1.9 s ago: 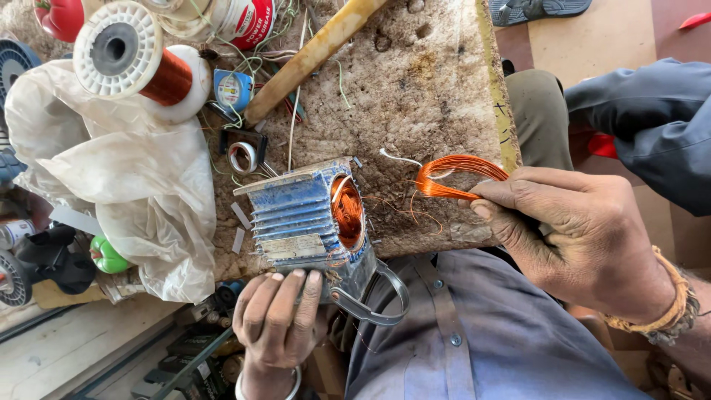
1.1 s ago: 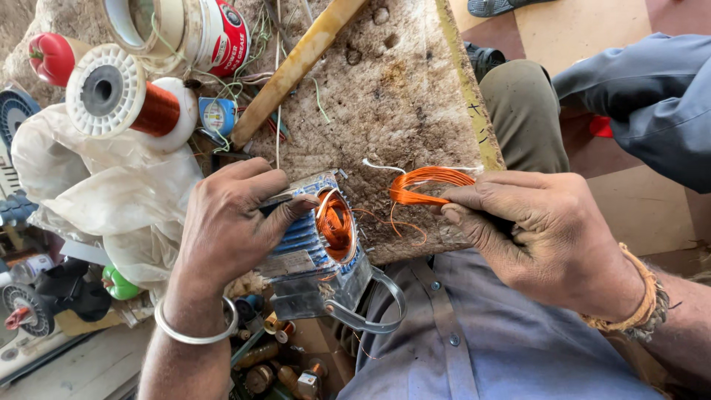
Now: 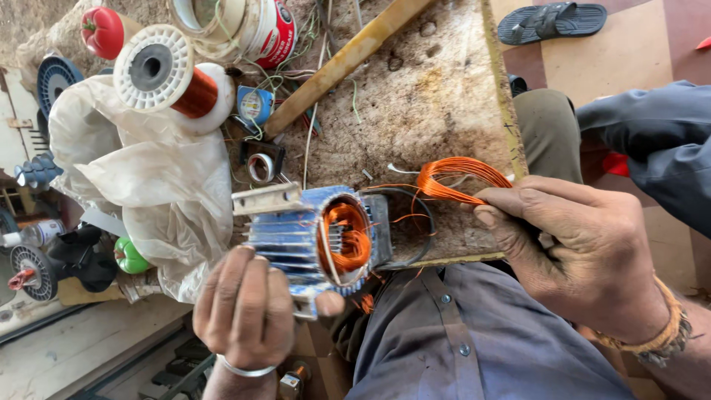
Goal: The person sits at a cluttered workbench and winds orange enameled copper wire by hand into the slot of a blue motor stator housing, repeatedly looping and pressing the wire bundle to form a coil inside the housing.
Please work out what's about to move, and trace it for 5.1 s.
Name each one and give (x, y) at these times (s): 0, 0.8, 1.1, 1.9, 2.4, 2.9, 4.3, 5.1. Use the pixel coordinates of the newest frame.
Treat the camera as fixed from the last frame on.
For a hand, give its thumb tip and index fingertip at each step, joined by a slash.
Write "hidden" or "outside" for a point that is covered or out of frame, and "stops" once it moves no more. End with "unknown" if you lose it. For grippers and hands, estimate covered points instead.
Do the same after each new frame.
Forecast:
orange copper wire coil: (461, 181) (439, 189) (452, 204) (453, 241) (450, 236) (451, 235) (414, 236) (404, 251)
left hand: (343, 297)/(275, 274) (355, 343)/(296, 285) (412, 335)/(368, 304) (398, 286)/(391, 285) (417, 301)/(408, 296) (424, 299)/(417, 290) (401, 277)/(421, 273) (369, 276)/(398, 279)
right hand: (486, 216)/(486, 193) (474, 213)/(473, 199) (481, 208)/(467, 203) (486, 259)/(468, 243) (482, 252)/(466, 244) (483, 252)/(468, 239) (444, 260)/(440, 248) (427, 292)/(412, 280)

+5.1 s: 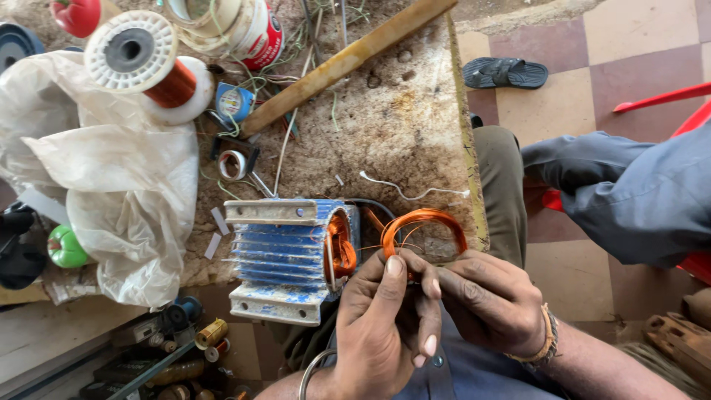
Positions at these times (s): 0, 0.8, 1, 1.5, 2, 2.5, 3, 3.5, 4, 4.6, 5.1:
orange copper wire coil: (424, 236) (414, 263) (414, 289) (376, 247) (380, 239) (379, 238) (420, 231) (479, 214) (491, 192) (475, 229) (457, 234)
left hand: (387, 260)/(419, 263) (381, 277)/(404, 306) (388, 284)/(411, 306) (336, 240)/(359, 277) (304, 230)/(333, 259) (306, 228)/(335, 252) (358, 330)/(338, 248) (417, 278)/(374, 232) (449, 315)/(415, 254) (457, 351)/(462, 318) (447, 326)/(445, 287)
right hand: (442, 283)/(432, 265) (445, 323)/(436, 291) (440, 280)/(374, 267) (396, 242)/(383, 222) (449, 227)/(422, 224) (448, 202)/(441, 224) (495, 195)/(475, 215) (562, 193)/(539, 204) (571, 174)/(541, 184) (558, 215)/(517, 223) (535, 241)/(499, 241)

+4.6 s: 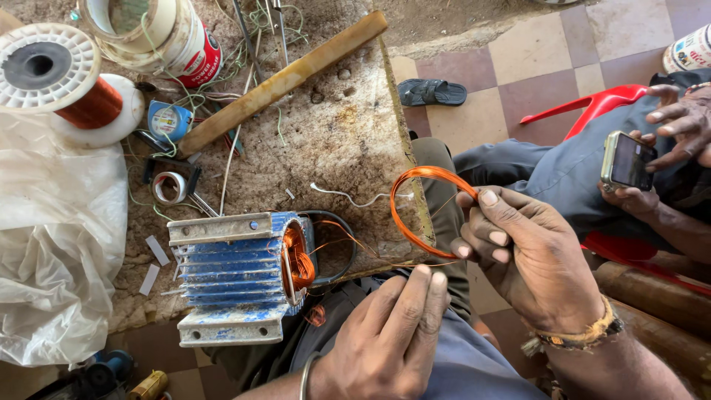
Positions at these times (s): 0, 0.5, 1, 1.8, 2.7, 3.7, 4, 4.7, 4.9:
orange copper wire coil: (433, 211) (423, 213) (430, 212) (425, 253) (367, 208) (388, 196) (397, 195) (408, 243) (428, 237)
left hand: (433, 309)/(435, 276) (423, 288)/(420, 252) (430, 294)/(427, 267) (413, 281)/(396, 300) (353, 183)/(330, 195) (357, 88)/(360, 193) (387, 123)/(364, 185) (428, 133)/(407, 221) (441, 133)/(412, 210)
right hand: (492, 192)/(464, 202) (479, 213)/(453, 216) (483, 226)/(452, 231) (475, 257)/(448, 249) (419, 199)/(401, 191) (448, 190)/(421, 156) (455, 188)/(445, 133) (460, 167)/(456, 149) (471, 171)/(477, 141)

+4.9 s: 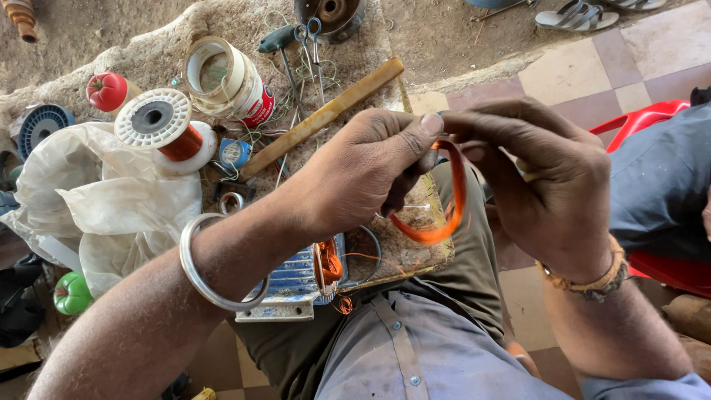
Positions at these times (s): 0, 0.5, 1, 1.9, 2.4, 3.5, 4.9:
orange copper wire coil: (433, 194) (442, 186) (415, 126) (346, 181) (350, 203) (380, 219) (326, 219)
left hand: (437, 117)/(422, 178) (448, 119)/(444, 167) (362, 70)/(386, 115) (274, 176)/(303, 207) (296, 211)/(317, 237) (338, 244)/(358, 267) (268, 248)/(296, 267)
right hand: (462, 143)/(459, 118) (463, 139)/(470, 107) (356, 218)/(405, 164) (380, 233)/(441, 181) (427, 198)/(419, 196) (401, 184)/(374, 162) (373, 224)/(366, 215)

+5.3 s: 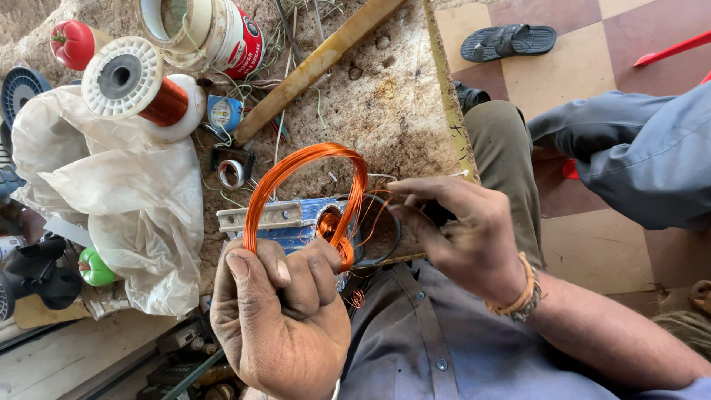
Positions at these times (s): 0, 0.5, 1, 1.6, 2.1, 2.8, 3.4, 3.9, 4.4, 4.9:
orange copper wire coil: (307, 198) (307, 186) (325, 179) (361, 188) (377, 190) (374, 183) (304, 189) (307, 199) (307, 198) (297, 203)
left hand: (227, 253)/(275, 277) (211, 226)/(261, 252) (234, 221)/(286, 250) (285, 223)/(328, 241) (280, 210)/(325, 250) (283, 206)/(306, 238) (196, 223)/(239, 252) (205, 229)/(245, 258) (201, 218)/(231, 256) (183, 232)/(214, 238)
right hand: (400, 210)/(397, 190) (388, 223)/(387, 190) (417, 229)/(408, 219) (414, 247)/(398, 205) (398, 233)/(382, 217) (397, 230)/(380, 199) (394, 252)/(360, 226) (385, 271)/(336, 234) (371, 270)/(337, 245) (367, 263)/(342, 239)

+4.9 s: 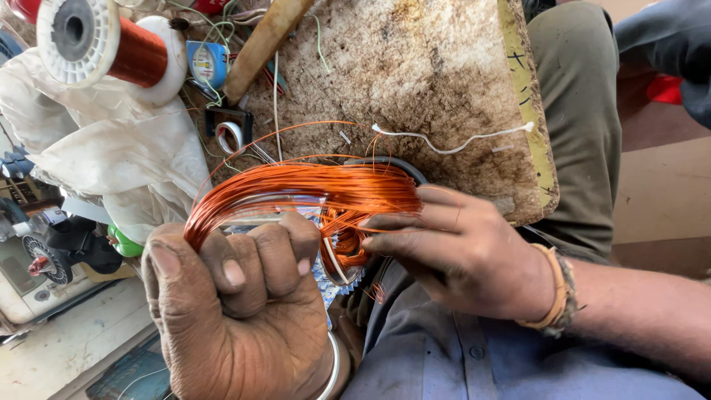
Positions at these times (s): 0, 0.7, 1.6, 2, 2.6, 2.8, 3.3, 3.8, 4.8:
orange copper wire coil: (309, 198) (298, 205) (293, 209) (287, 210) (259, 217) (262, 214) (308, 197) (399, 216) (382, 202)
left hand: (158, 266)/(203, 266) (142, 269)/(203, 300) (125, 273)/(186, 287) (118, 272)/(183, 285) (97, 271)/(196, 308) (102, 266)/(200, 305) (112, 313)/(200, 324) (207, 312)/(295, 335) (194, 298)/(285, 313)
right hand: (404, 256)/(371, 236) (387, 254)/(351, 223) (401, 220)/(376, 175) (394, 220)/(367, 173) (374, 189)/(373, 174) (394, 197)/(394, 183) (421, 212)/(424, 183) (510, 228)/(519, 211) (557, 211)/(565, 197)

